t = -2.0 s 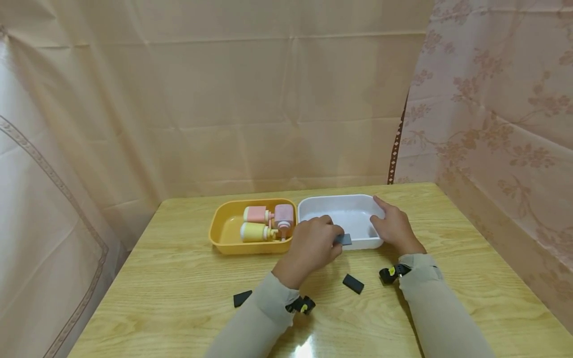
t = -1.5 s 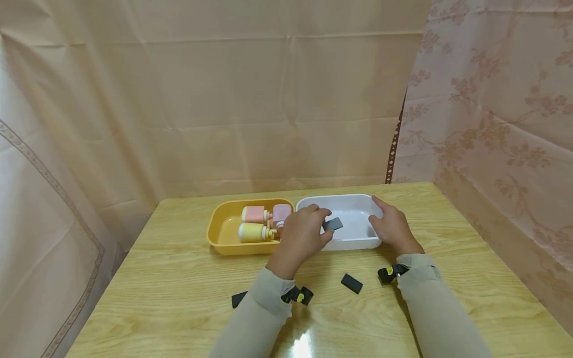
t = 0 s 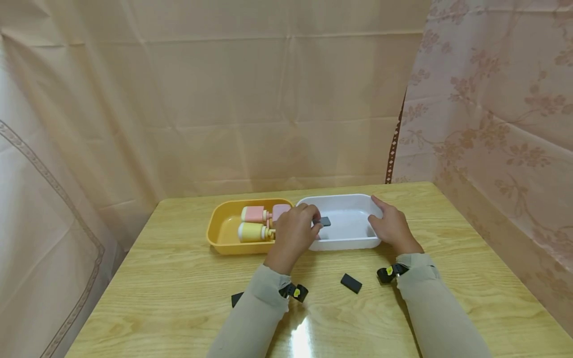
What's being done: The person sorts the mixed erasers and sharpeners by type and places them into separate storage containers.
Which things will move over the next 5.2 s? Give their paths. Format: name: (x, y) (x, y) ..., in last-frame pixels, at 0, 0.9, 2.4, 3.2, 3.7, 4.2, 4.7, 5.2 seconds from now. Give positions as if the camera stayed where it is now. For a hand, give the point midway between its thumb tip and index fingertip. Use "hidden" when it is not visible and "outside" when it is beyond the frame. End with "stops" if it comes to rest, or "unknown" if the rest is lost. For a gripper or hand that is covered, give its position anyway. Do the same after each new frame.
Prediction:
left hand: (321, 223) (321, 223) (330, 228) (346, 247) (355, 265) (357, 281) (355, 284) (354, 288)

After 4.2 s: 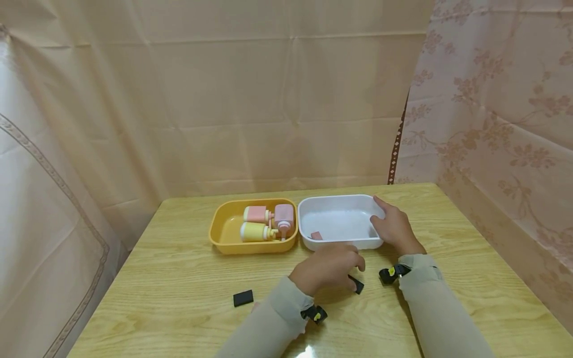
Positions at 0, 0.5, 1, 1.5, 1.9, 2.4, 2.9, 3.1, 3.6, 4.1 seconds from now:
black rectangular eraser: (356, 285) (356, 284) (356, 285) (357, 284) (357, 279) (356, 273) (353, 265) (352, 259) (344, 245) (342, 237)
left hand: (359, 282) (357, 285) (356, 289) (356, 288) (358, 283) (357, 277) (356, 267) (355, 261) (346, 247) (345, 239)

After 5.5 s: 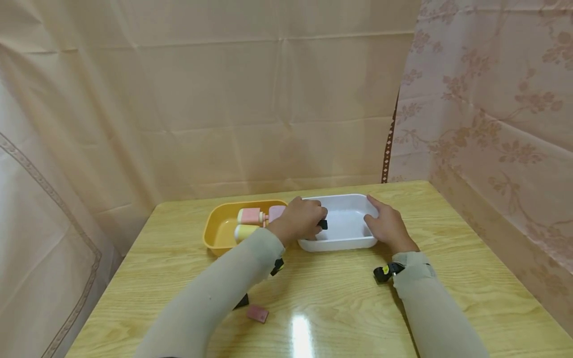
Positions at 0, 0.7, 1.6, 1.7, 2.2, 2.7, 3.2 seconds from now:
left hand: (322, 227) (321, 229) (320, 229) (318, 228) (304, 232) (284, 240) (273, 255)

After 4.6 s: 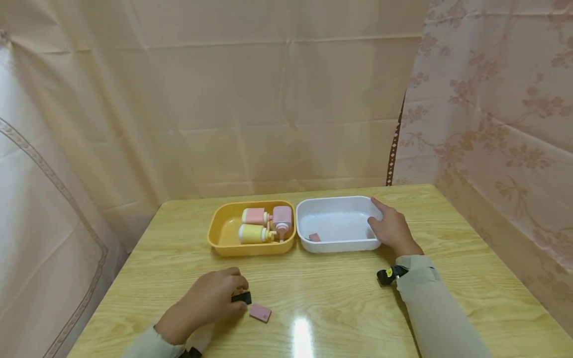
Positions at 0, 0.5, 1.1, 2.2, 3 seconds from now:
black rectangular eraser: (242, 298) (242, 299) (244, 294) (265, 267) (284, 247)
left hand: (248, 300) (246, 302) (248, 296) (270, 270) (288, 250)

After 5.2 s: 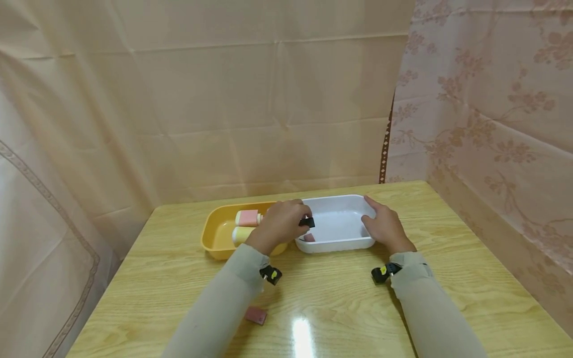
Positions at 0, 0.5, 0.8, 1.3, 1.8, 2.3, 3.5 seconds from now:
black rectangular eraser: (307, 222) (310, 222) (311, 223) (329, 235) stops
left hand: (310, 226) (314, 226) (314, 225) (314, 226) (311, 228) (304, 231) (279, 251)

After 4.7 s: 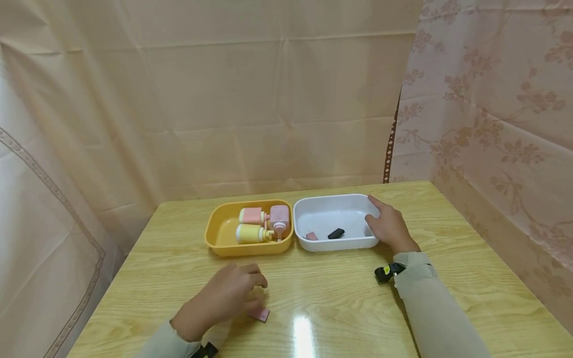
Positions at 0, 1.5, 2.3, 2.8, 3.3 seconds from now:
pink rectangular eraser: (261, 314) (265, 311) (270, 278) (279, 257) (298, 238)
left hand: (265, 296) (264, 311) (270, 281) (279, 262) (299, 240)

